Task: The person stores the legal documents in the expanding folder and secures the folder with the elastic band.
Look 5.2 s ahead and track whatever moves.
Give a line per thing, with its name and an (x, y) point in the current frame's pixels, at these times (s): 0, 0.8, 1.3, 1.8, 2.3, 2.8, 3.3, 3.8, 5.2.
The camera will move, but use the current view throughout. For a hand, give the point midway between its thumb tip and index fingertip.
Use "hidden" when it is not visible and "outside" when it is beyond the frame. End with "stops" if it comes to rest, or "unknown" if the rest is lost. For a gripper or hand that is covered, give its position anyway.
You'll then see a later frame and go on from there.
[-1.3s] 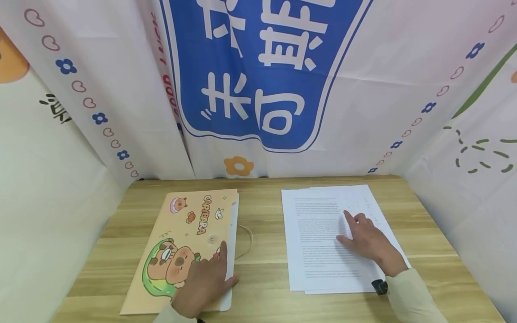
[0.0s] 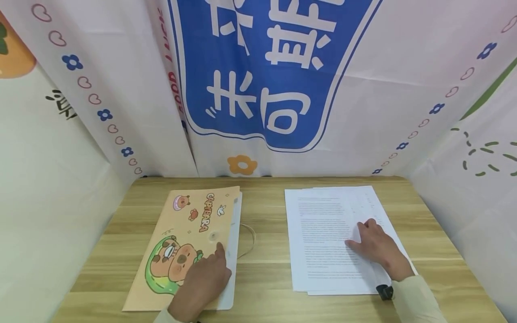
bunch of printed white documents: (328, 239) (328, 238) (325, 239) (323, 238) (321, 239) (315, 235) (300, 239) (283, 244) (276, 241)
left hand: (215, 256) (215, 249) (211, 245) (207, 242) (202, 239) (190, 235) (184, 232) (180, 231) (179, 229)
right hand: (346, 236) (347, 234) (348, 235) (348, 235) (347, 234) (341, 232) (325, 230) (308, 230) (300, 221)

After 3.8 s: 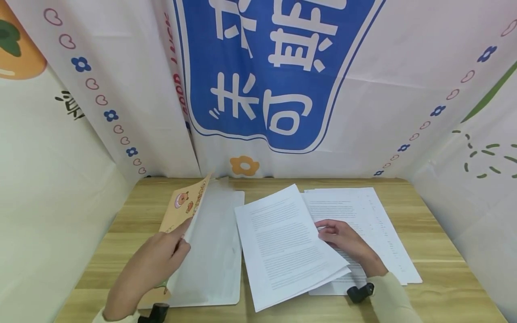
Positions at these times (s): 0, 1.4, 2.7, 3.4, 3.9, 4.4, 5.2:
bunch of printed white documents: (284, 244) (277, 241) (259, 233) (255, 233) (249, 234) (241, 237) (227, 237)
right hand: (309, 230) (301, 221) (282, 221) (280, 222) (275, 225) (265, 230) (252, 231)

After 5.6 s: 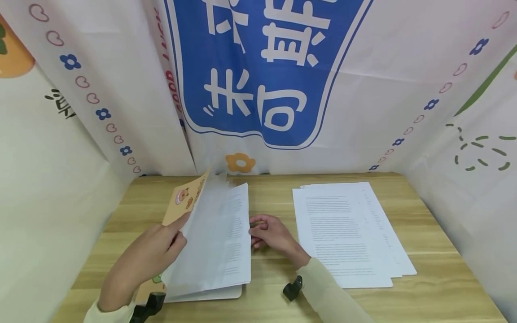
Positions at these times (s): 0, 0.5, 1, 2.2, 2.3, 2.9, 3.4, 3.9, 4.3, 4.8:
right hand: (242, 227) (237, 230) (232, 232) (236, 234) (239, 233) (295, 219) (338, 213) (341, 220) (341, 219) (348, 216)

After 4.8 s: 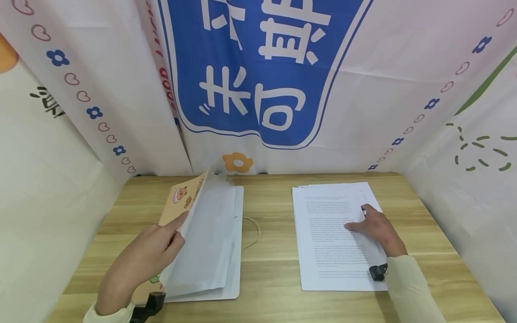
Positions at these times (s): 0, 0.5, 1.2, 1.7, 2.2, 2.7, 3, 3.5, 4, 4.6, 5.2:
bunch of printed white documents: (336, 235) (336, 235) (334, 235) (334, 235) (330, 241) (327, 246) (325, 242) (311, 240) (293, 243) (286, 245) (275, 248)
right hand: (347, 216) (348, 219) (347, 218) (346, 219) (351, 216) (349, 221) (348, 219) (331, 215) (311, 212) (302, 209) (289, 211)

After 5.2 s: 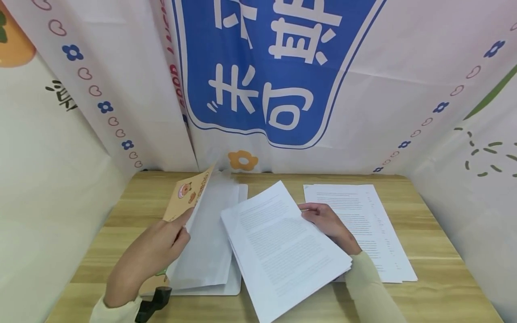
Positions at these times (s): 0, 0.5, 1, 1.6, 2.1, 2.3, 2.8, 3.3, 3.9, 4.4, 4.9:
bunch of printed white documents: (279, 246) (270, 241) (273, 246) (262, 231) (257, 225) (253, 225) (247, 227) (240, 230) (232, 230) (224, 230) (217, 228)
right hand: (293, 211) (289, 208) (285, 209) (284, 201) (281, 201) (280, 203) (272, 207) (266, 215) (258, 217) (248, 216) (241, 216)

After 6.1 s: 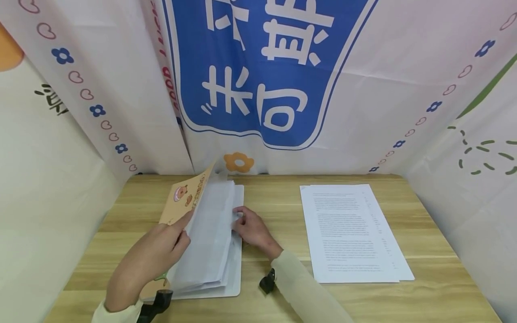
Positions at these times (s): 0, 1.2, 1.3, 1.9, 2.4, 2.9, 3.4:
right hand: (226, 217) (234, 214) (239, 212) (287, 210) (342, 220) (360, 230) (363, 228)

